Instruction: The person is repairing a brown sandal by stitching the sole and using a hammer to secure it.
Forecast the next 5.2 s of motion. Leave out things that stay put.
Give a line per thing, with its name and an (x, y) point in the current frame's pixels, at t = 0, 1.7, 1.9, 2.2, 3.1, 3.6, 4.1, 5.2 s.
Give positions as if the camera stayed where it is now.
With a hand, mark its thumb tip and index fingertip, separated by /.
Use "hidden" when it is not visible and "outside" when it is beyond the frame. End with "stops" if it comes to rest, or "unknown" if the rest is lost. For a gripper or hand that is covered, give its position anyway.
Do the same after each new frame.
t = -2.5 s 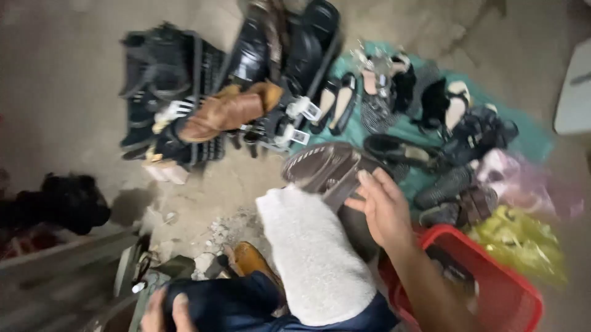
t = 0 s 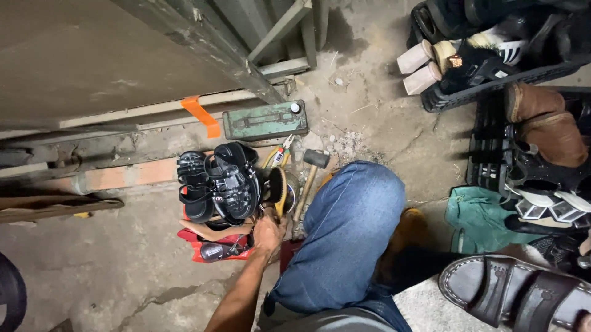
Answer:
brown Nike sandal: hidden hidden (528, 288) (522, 286) (524, 288) (527, 293) hidden outside
wooden-handled awl: hidden (269, 194) (271, 193) (270, 210) (305, 213) (323, 212) (283, 194) (423, 292)
wooden shoe brush: (278, 190) (261, 142) stops
left hand: (285, 219)/(276, 220) (267, 197)/(269, 192) (249, 197)/(263, 189) (243, 212)/(262, 203) (285, 217)/(292, 209) (327, 220)/(325, 203) (280, 196)/(283, 181) (442, 282)/(436, 277)

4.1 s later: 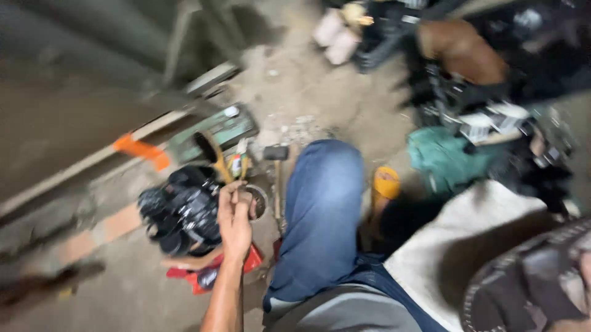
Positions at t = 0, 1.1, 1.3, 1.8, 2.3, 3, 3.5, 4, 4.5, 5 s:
brown Nike sandal: hidden (453, 277) (448, 261) (431, 268) (432, 278) (421, 282) (428, 295) (377, 272) (372, 255) (370, 258)
wooden-handled awl: (248, 198) (401, 249) (398, 247) (389, 242) (442, 261) (445, 265) (440, 260) hidden hidden hidden
left hand: (245, 201)/(244, 185) (416, 233)/(409, 231) (405, 232)/(399, 239) (384, 255)/(393, 233) (433, 279)/(445, 262) (432, 281)/(450, 264) (423, 277)/(447, 259) (357, 247)/(363, 247) (357, 238)/(362, 239) (359, 244)/(361, 244)

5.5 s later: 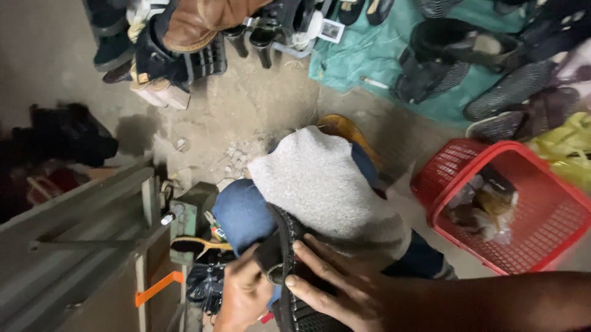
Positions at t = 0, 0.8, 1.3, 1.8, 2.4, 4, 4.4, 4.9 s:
brown Nike sandal: (288, 275) (284, 281) (302, 278) (315, 295) outside stops
black stitching thread: hidden hidden hidden hidden hidden hidden (241, 229) (234, 214)
left hand: (276, 268)/(276, 265) (274, 273)/(275, 256) (264, 265)/(264, 242) (275, 262)/(272, 243) (246, 251)/(243, 233) (172, 260)/(170, 252) (200, 272)/(196, 267) (170, 277)/(163, 272)
right hand: (312, 307)/(291, 281) (323, 315)/(295, 290) (413, 223)/(401, 193) (435, 199)/(435, 199) (398, 189)/(387, 189) (409, 203)/(385, 164) (301, 204)/(285, 200) (324, 169)/(314, 152)

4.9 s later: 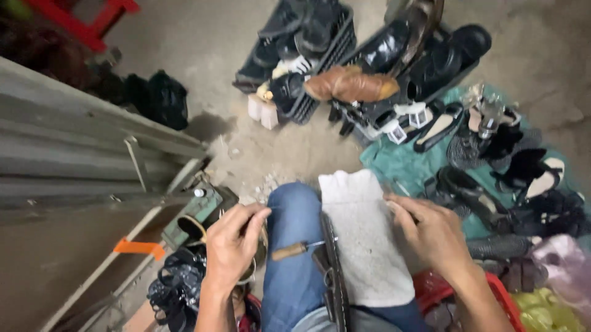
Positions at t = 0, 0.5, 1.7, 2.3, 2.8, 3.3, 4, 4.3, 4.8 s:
brown Nike sandal: (332, 275) (332, 275) (332, 275) (343, 265) (342, 262) (342, 262) (382, 245) (381, 242) (347, 241)
wooden-handled awl: (294, 250) (294, 250) (322, 237) (321, 244) (238, 253) hidden hidden hidden hidden
black stitching thread: (328, 202) (324, 231) hidden hidden (291, 236) (314, 228) (339, 220) (342, 238) (309, 245)
left hand: (267, 215)/(265, 209) (301, 226)/(299, 221) (320, 239)/(320, 235) (329, 247)/(314, 241) (259, 250)/(237, 251) (295, 234)/(301, 224) (346, 226)/(341, 219) (339, 243)/(343, 241) (316, 272)/(303, 284)
right hand: (395, 209)/(389, 198) (349, 242)/(335, 234) (356, 250)/(334, 216) (360, 252)/(326, 227) (369, 251)/(350, 213) outside/(386, 277) (430, 273)/(433, 244) (431, 268)/(432, 239) (385, 264)/(385, 234)

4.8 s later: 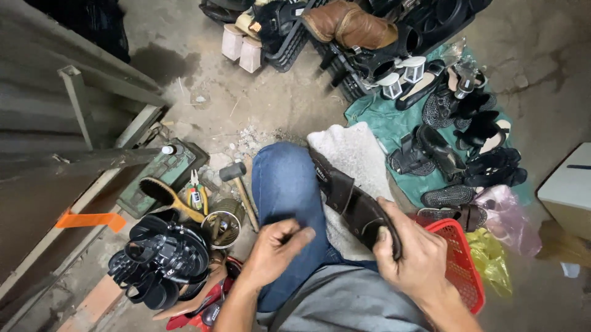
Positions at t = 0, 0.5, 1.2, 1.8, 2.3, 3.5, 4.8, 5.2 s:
brown Nike sandal: (354, 205) (347, 189) (365, 208) (353, 205) (316, 212) (316, 212) (355, 199) (367, 196)
wooden-handled awl: hidden hidden (315, 196) hidden hidden hidden (290, 206) (165, 231)
black stitching thread: (300, 208) (283, 182) (281, 192) (231, 199) (345, 188) (278, 187) (271, 195) (264, 193)
left hand: (306, 236)/(292, 248) (166, 277)/(146, 265) (315, 205)/(315, 179) (121, 243)/(136, 236) (100, 242)/(116, 233) (135, 248)/(144, 247) (300, 209)/(294, 208) (186, 227)/(178, 237)
right hand: (385, 229)/(388, 199) (378, 213)/(378, 197) (388, 235)/(386, 221) (366, 250)/(370, 214) (477, 246)/(481, 258) (439, 209)/(429, 208) (387, 225)/(381, 198) (411, 215)/(408, 224)

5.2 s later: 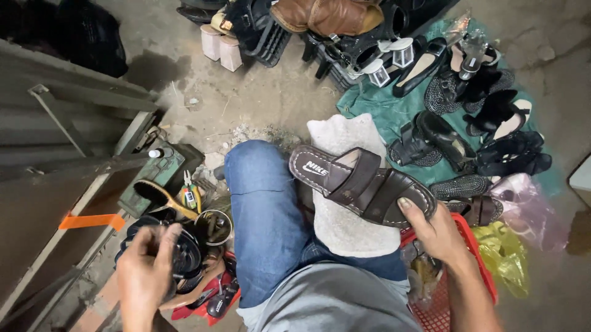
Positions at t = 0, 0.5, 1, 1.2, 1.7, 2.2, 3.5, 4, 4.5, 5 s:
brown Nike sandal: (362, 186) (371, 184) (370, 186) (368, 185) (370, 190) (371, 192) (372, 194) (375, 191) (340, 216) (313, 229)
wooden-handled awl: (159, 235) (285, 197) (178, 206) (276, 186) (330, 176) (335, 175) (337, 176) (326, 182) (300, 198) hidden
black stitching thread: (259, 190) (248, 192) (259, 183) (252, 179) (271, 173) (271, 173) (271, 173) (271, 173) (271, 173) hidden
left hand: (178, 230)/(173, 239) (283, 202)/(284, 181) (193, 208)/(180, 183) (276, 209)/(275, 180) (329, 194)/(334, 175) (326, 197)/(336, 173) (328, 198)/(338, 174) (325, 197)/(336, 175) (293, 214)/(308, 192) (289, 212)/(298, 208)
right hand: (407, 204)/(405, 213) (415, 198)/(406, 203) (416, 198)/(412, 203) (415, 200)/(408, 201) (420, 204)/(413, 203) (423, 205)/(416, 207) (422, 206)/(414, 205) (409, 224)/(407, 208) (353, 252)/(351, 211) (332, 268)/(334, 209)

